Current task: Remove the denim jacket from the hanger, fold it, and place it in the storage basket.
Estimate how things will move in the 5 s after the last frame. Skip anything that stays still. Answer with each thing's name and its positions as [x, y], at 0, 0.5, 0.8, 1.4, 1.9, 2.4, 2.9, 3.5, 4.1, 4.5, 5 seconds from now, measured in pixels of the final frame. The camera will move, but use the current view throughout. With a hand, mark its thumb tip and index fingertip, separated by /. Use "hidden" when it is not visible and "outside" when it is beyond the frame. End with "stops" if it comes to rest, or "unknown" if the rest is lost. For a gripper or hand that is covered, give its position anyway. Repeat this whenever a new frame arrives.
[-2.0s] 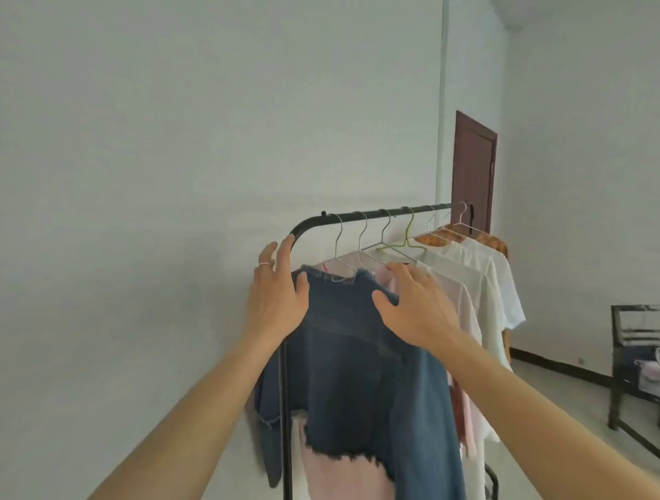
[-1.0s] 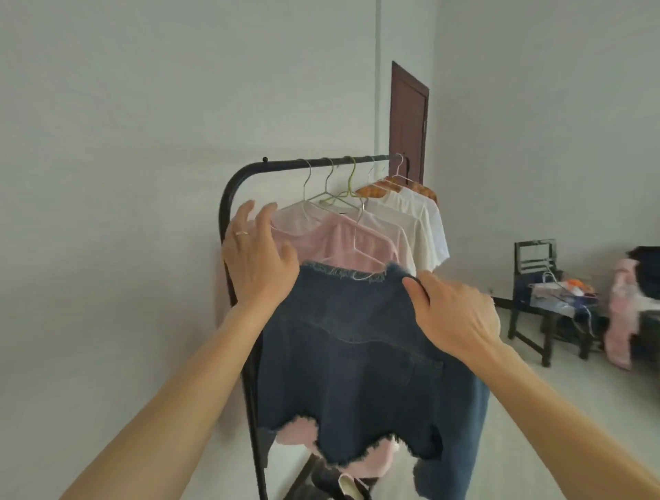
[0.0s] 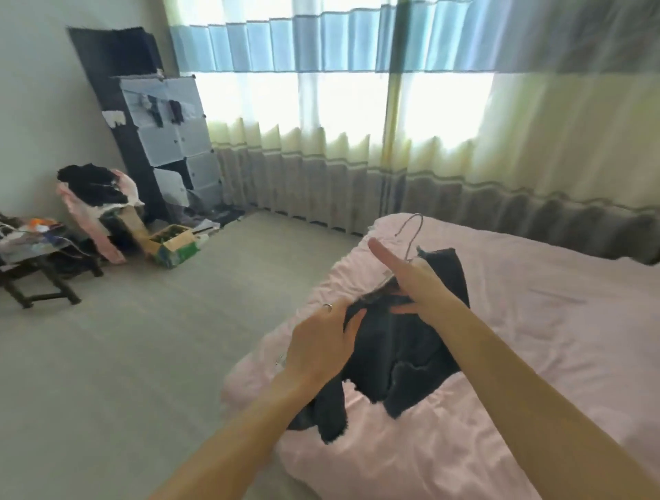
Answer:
blue denim jacket: [390, 345] [520, 354] [513, 375] [431, 382] [429, 406] [429, 403] [429, 405] [430, 411] [430, 398] [436, 379] [435, 382]
white wire hanger: [400, 273] [558, 302] [575, 301] [448, 321] [437, 342] [437, 337] [458, 332] [472, 339] [481, 317] [560, 351] outside
left hand: [358, 307]/[348, 314] [451, 289]/[445, 232] [475, 263]/[458, 245] [420, 314]/[415, 316] [411, 332]/[407, 332] [409, 340]/[406, 334] [400, 325]/[404, 321] [398, 324]/[400, 322] [435, 352]/[424, 329] [485, 368]/[487, 347] [507, 440]/[503, 414]
right hand: [366, 249]/[378, 264] [534, 293]/[510, 283] [548, 296]/[515, 279] [450, 316]/[446, 314] [454, 343]/[453, 344] [434, 326]/[440, 333] [464, 324]/[465, 331] [484, 331]/[477, 341] [500, 305]/[495, 305] [587, 343]/[576, 342] outside

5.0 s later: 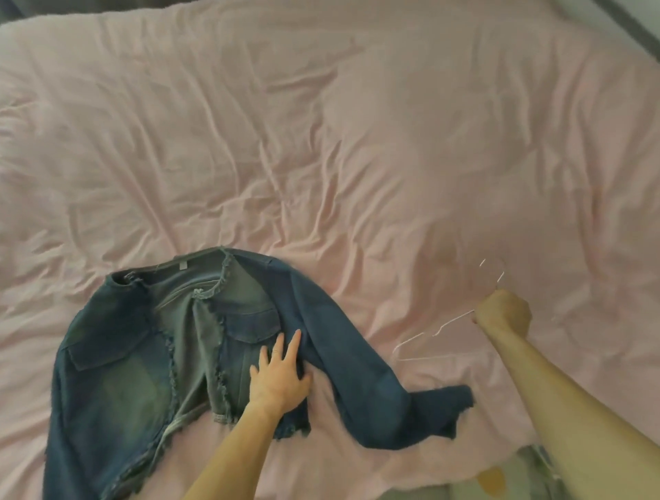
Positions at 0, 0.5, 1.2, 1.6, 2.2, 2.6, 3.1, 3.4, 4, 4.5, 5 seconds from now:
blue denim jacket: [196, 345] [196, 345] [209, 348] [198, 354] [220, 403] [216, 406] [213, 404] [203, 411] [210, 402] [215, 405] [202, 416]
white wire hanger: [495, 325] [494, 322] [449, 346] stops
left hand: [310, 366]/[296, 327] [305, 369]/[295, 331] outside [109, 484]/[100, 487] outside outside/[163, 498] outside/[143, 482] [162, 489]/[143, 483] outside [220, 495]/[212, 487] [95, 371]/[103, 360]
right hand: [486, 305]/[486, 312] [459, 314]/[501, 298] [278, 457]/[289, 396] [294, 411]/[299, 401] [360, 484]/[348, 453] [269, 469]/[289, 431] [277, 444]/[285, 432] [228, 455]/[234, 457] [228, 472]/[255, 441] [249, 464]/[259, 451] [219, 349]/[225, 332]

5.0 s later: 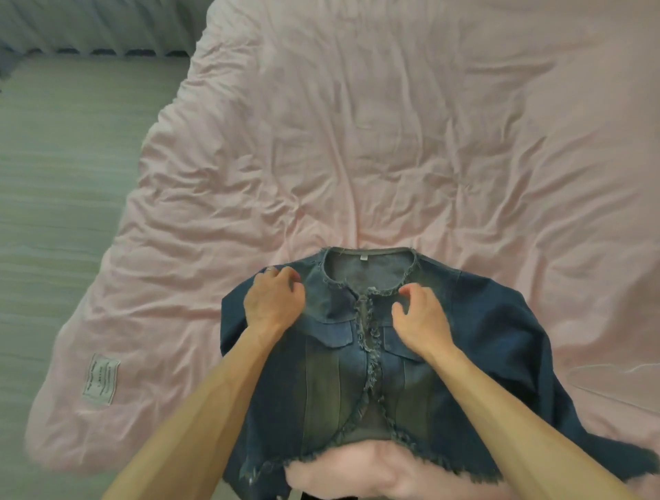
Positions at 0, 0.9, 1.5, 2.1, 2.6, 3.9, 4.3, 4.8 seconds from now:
blue denim jacket: [369, 356] [370, 285] [379, 288] [368, 286] [308, 279] [238, 285] [285, 282] [247, 297]
left hand: [295, 281]/[296, 274] [318, 213]/[310, 203] [356, 286]/[352, 265] [235, 387]/[234, 392] [85, 309]/[79, 309] [21, 359]/[9, 351] [49, 372]/[56, 385] [161, 286]/[166, 279]
right hand: [397, 302]/[401, 289] [426, 220]/[436, 205] [385, 264]/[398, 248] [257, 327]/[228, 314] [204, 262]/[207, 233] [144, 324]/[168, 292] [169, 326]/[183, 299] [165, 228]/[181, 270]

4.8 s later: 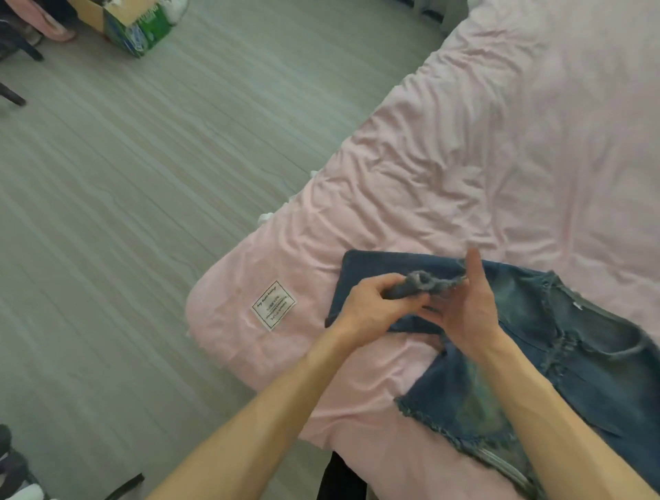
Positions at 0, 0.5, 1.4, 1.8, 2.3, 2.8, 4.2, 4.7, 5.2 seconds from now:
blue denim jacket: [536, 381] [564, 406] [580, 419] [551, 402] [605, 431] [579, 408] [622, 435] [577, 404] [569, 408]
left hand: [423, 297]/[422, 288] [531, 395]/[522, 361] [522, 457]/[530, 414] outside outside outside [551, 391]/[535, 401] [470, 375]/[468, 390] [456, 402]/[440, 361]
right hand: [462, 249]/[415, 274] outside outside outside outside outside [550, 402]/[539, 390] [623, 481]/outside outside/[654, 486]

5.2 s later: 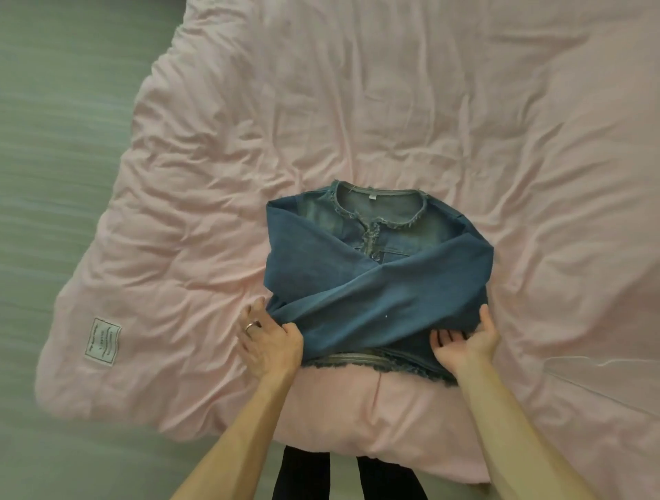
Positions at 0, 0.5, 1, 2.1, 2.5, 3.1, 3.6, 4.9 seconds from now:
left hand: [284, 332]/[261, 305] [479, 269]/[460, 243] [460, 248]/[444, 251] [482, 243]/[453, 246] [415, 232]/[417, 230] [459, 217]/[448, 224] [352, 260]/[348, 256] [255, 322]/[255, 327]
right hand: [472, 298]/[454, 305] [496, 297]/[474, 308] [476, 319]/[471, 312] [451, 298]/[439, 298] [436, 304]/[430, 306] [466, 301]/[452, 308] [427, 284]/[435, 288] [381, 304]/[390, 272]

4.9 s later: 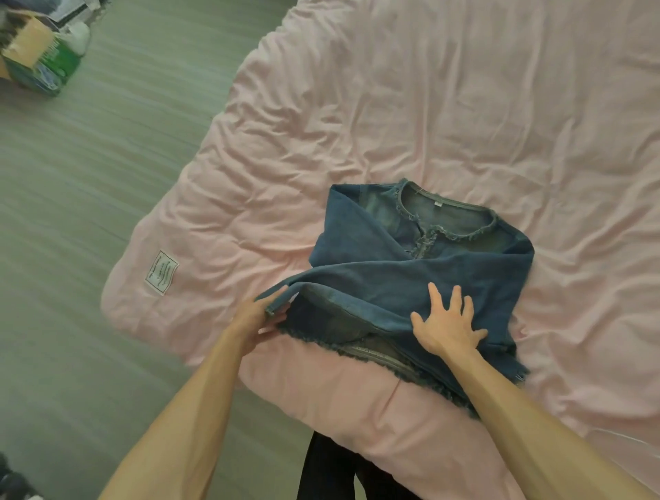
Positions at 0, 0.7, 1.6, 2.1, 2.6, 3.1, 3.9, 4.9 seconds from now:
left hand: [289, 293]/[288, 298] [257, 312]/[243, 292] [415, 342]/[431, 319] [429, 365]/[444, 321] [411, 362]/[429, 318] [396, 359]/[391, 312] [353, 234]/[347, 234] [451, 334]/[446, 294]
right hand: [415, 312]/[433, 283] [412, 350]/[424, 332] [514, 387]/[510, 405] [490, 384]/[493, 413] [526, 425]/[526, 430] [445, 355]/[465, 323] [354, 201]/[370, 195] [474, 229]/[503, 218]

